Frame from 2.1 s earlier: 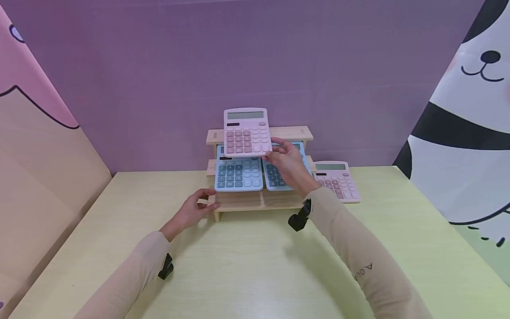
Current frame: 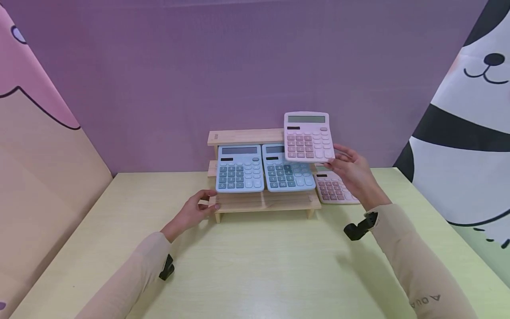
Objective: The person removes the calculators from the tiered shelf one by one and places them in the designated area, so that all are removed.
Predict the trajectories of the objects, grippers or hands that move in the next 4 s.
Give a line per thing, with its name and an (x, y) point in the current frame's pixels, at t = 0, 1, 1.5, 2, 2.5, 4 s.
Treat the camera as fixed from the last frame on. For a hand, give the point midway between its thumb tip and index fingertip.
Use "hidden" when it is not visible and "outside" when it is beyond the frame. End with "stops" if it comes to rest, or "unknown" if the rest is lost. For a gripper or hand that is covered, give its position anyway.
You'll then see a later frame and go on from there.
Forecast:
pink calculator: (308, 136) (341, 143) (351, 151) (356, 164) (363, 172) (381, 184)
right hand: (337, 152) (368, 158) (377, 165) (382, 177) (388, 185) (404, 193)

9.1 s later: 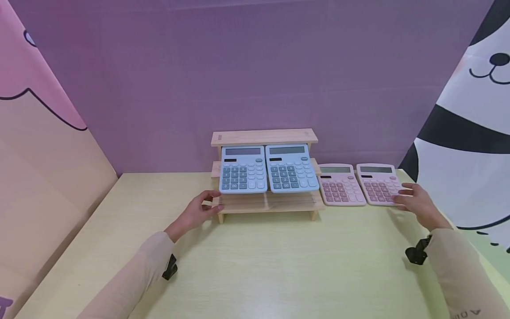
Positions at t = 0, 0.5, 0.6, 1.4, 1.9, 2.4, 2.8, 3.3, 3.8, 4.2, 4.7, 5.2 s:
right hand: (401, 190) (381, 189) (377, 189) (347, 190) (331, 188) (322, 182) (321, 181) (321, 181) (322, 181) (322, 182) stops

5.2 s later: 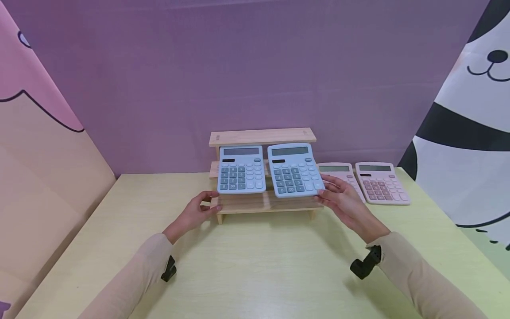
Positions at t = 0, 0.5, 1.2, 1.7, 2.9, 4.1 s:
light blue calculator: (295, 169) (306, 170) (325, 173) (339, 176) (355, 196) (353, 212)
right hand: (325, 182) (334, 183) (355, 186) (370, 191) (387, 211) (385, 224)

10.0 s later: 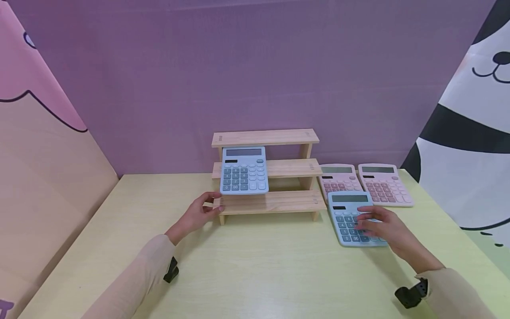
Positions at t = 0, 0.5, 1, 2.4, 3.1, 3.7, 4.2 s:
right hand: (362, 212) (342, 208) (323, 202) (281, 188) (275, 184) stops

